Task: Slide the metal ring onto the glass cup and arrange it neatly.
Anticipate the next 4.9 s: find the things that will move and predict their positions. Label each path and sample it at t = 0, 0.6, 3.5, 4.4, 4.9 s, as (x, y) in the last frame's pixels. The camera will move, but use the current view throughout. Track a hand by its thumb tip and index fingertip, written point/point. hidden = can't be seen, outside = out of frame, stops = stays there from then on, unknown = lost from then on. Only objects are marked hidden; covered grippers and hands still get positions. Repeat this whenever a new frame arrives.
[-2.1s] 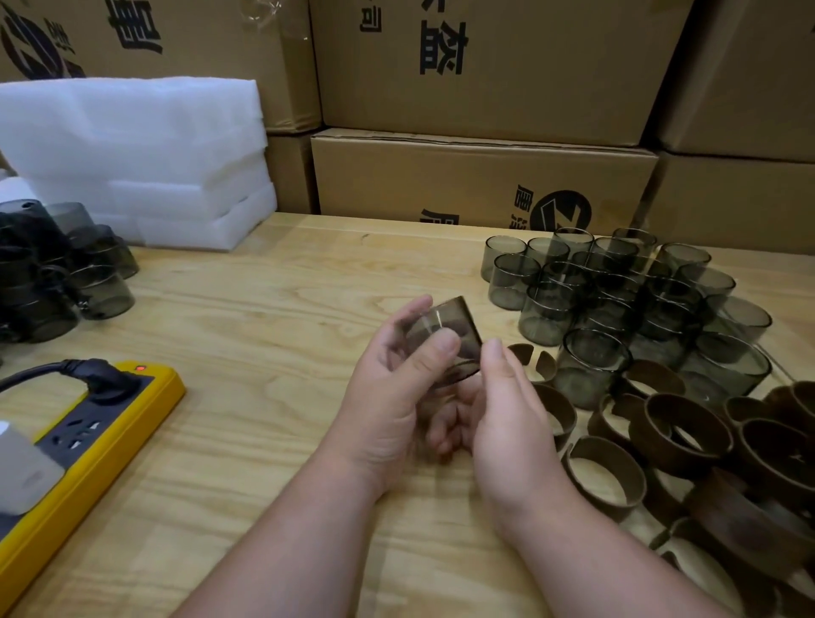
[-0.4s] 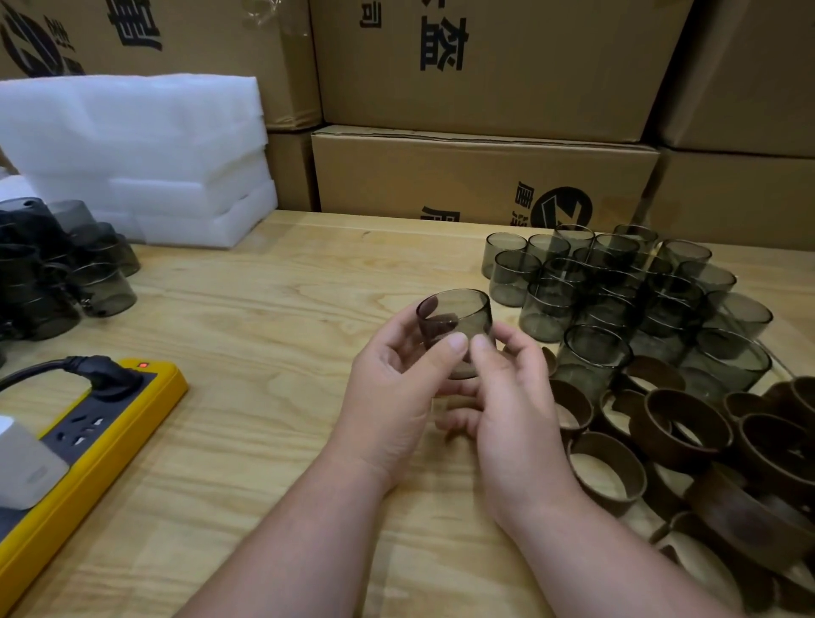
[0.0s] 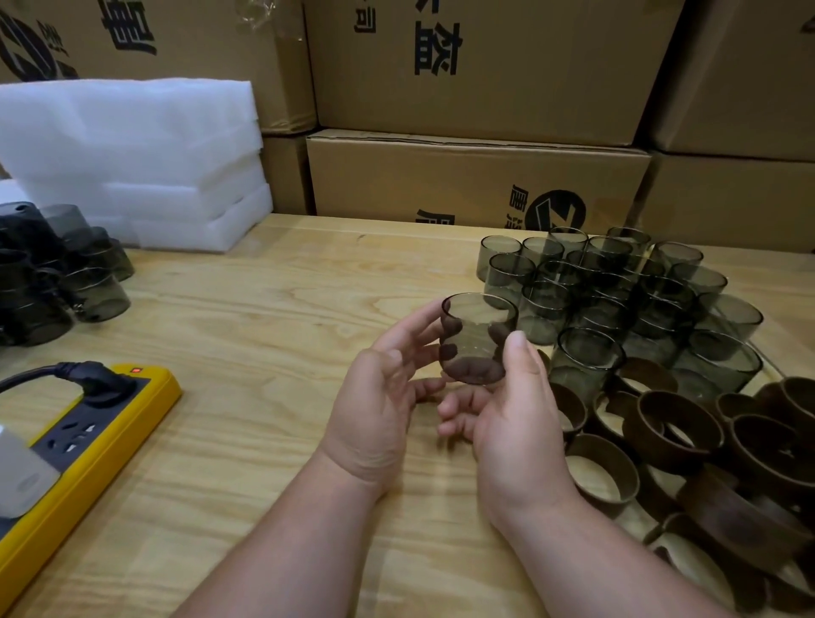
smoky glass cup: (476, 338) (463, 352) (477, 373) (484, 369) (474, 350)
left hand: (402, 356)/(455, 307) (400, 340)/(456, 318) (474, 411)/(502, 330) (489, 413)/(491, 340) (490, 406)/(457, 306)
right hand: (504, 338)/(451, 356) (429, 381)/(475, 318) (486, 343)/(471, 322) (485, 343)/(475, 334) (517, 339)/(469, 333)

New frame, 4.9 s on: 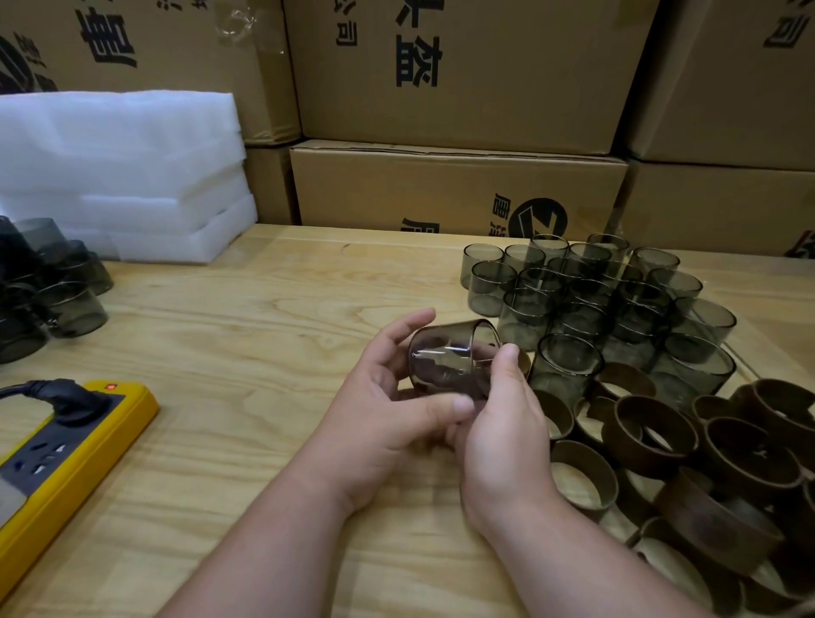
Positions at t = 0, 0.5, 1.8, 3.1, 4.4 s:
smoky glass cup: (453, 359) (361, 317) (439, 350) (437, 354) (443, 361)
left hand: (469, 415)/(436, 315) (328, 303)/(357, 310) (470, 392)/(428, 311) (473, 390)/(452, 322) (479, 402)/(425, 303)
right hand: (496, 347)/(449, 342) (479, 360)/(430, 361) (452, 360)/(469, 308) (466, 358)/(460, 326) (460, 356)/(458, 327)

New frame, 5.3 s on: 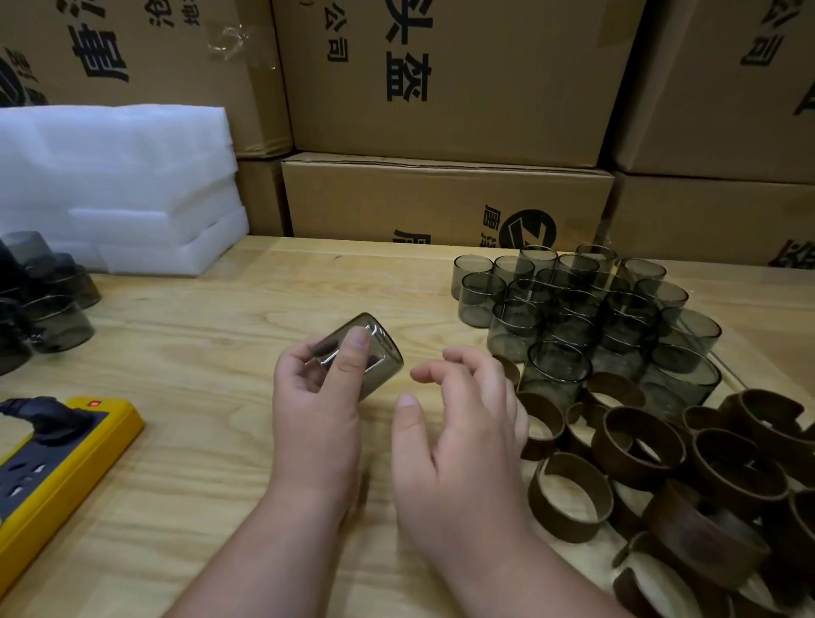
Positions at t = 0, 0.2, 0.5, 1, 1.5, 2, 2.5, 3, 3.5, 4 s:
smoky glass cup: (360, 357) (367, 361) (339, 356) (300, 356) (346, 362) (399, 383) (413, 399) (411, 432) stops
brown split ring: (537, 424) (537, 424) (502, 419) (468, 416) (442, 413) (460, 374) (455, 374) (434, 369) (428, 373) (413, 375)
left hand: (365, 330)/(338, 333) (360, 337)/(347, 339) (334, 327)/(291, 328) (253, 343)/(311, 330) (369, 343)/(315, 324) (435, 392)/(409, 341) (403, 396)/(431, 341) (411, 375)/(411, 343) (418, 379)/(411, 343) (414, 384)/(395, 352)
right hand: (408, 401)/(406, 378) (404, 406)/(403, 388) (401, 404)/(395, 397) (390, 424)/(399, 391) (405, 422)/(417, 377) (437, 385)/(465, 338) (429, 386)/(468, 331) (414, 384)/(462, 329) (425, 394)/(444, 346) (413, 401)/(438, 344)

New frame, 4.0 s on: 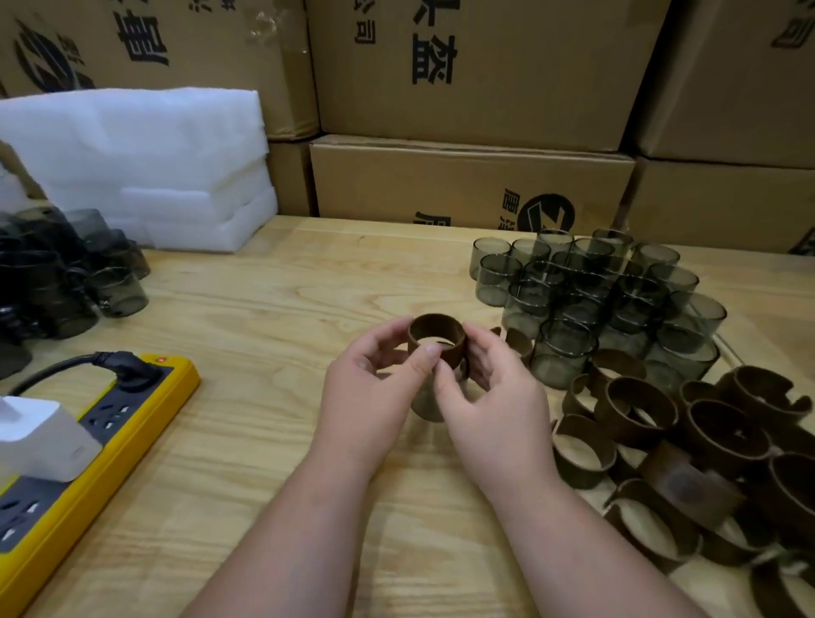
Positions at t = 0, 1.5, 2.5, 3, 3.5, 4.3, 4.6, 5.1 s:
smoky glass cup: (433, 392) (433, 392) (435, 378) (435, 371) (433, 365) (432, 362) (431, 340) (417, 354)
brown split ring: (437, 340) (432, 338) (440, 342) (438, 343) (434, 348) (432, 355) (431, 338) (417, 362)
left hand: (437, 349)/(420, 321) (431, 349)/(407, 323) (425, 363)/(414, 325) (420, 350)/(416, 327) (403, 367)/(412, 327) (403, 359)/(406, 331) (418, 345)/(421, 332) (424, 381)/(419, 325)
right hand: (435, 364)/(458, 316) (437, 355)/(455, 317) (448, 362)/(458, 327) (453, 353)/(459, 322) (454, 366)/(443, 336) (443, 359)/(454, 337) (434, 368)/(449, 329) (436, 388)/(431, 366)

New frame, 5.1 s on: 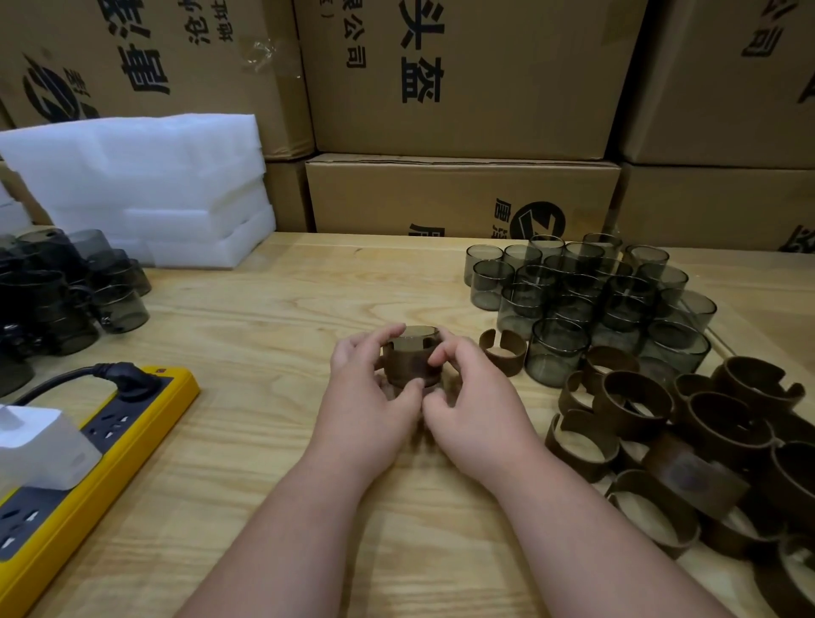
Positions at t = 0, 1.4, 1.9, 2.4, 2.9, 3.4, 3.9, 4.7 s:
smoky glass cup: (413, 358) (340, 270) stops
brown split ring: (413, 366) (340, 279) stops
smoky glass cup: (555, 352) (555, 352) (555, 352) (407, 299) (403, 320) (412, 324) (422, 329) (446, 344)
left hand: (420, 384)/(413, 328) (383, 302)/(362, 285) (551, 360)/(558, 317) (416, 328)/(413, 318) (412, 346)/(357, 279) (431, 356)/(394, 293) (432, 350)/(395, 299) (436, 380)/(438, 314)
right hand: (432, 390)/(426, 368) (413, 396)/(400, 374) unknown

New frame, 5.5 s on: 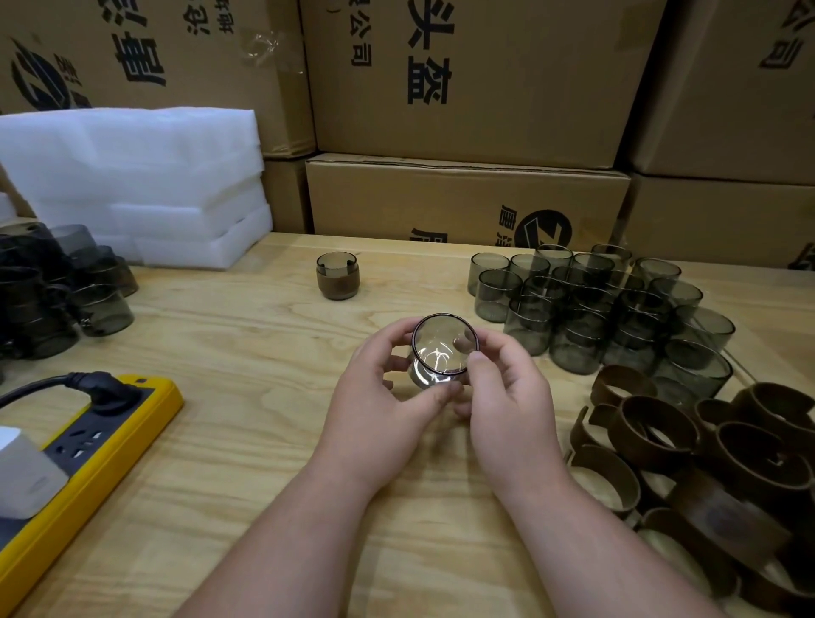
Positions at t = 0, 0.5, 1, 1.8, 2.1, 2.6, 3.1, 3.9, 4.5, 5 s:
smoky glass cup: (442, 350) (439, 349) (458, 375) (472, 391) (471, 393) (442, 360) (437, 356) (460, 380) (439, 359) (431, 353)
left hand: (455, 388)/(430, 321) (454, 382)/(420, 311) (458, 414)/(463, 337) (464, 432)/(489, 353) (475, 440)/(476, 339) (471, 402)/(418, 302) (463, 392)/(423, 303) (449, 421)/(474, 343) (462, 401)/(440, 316) (460, 388)/(433, 315)
right hand: (472, 356)/(456, 333) (460, 352)/(453, 334) (490, 331)/(483, 354) (476, 336)/(484, 360) (538, 333)/(488, 352) (489, 344)/(494, 322) (444, 360)/(457, 326) (450, 346)/(473, 349) (463, 358)/(451, 337) (438, 360)/(440, 323)

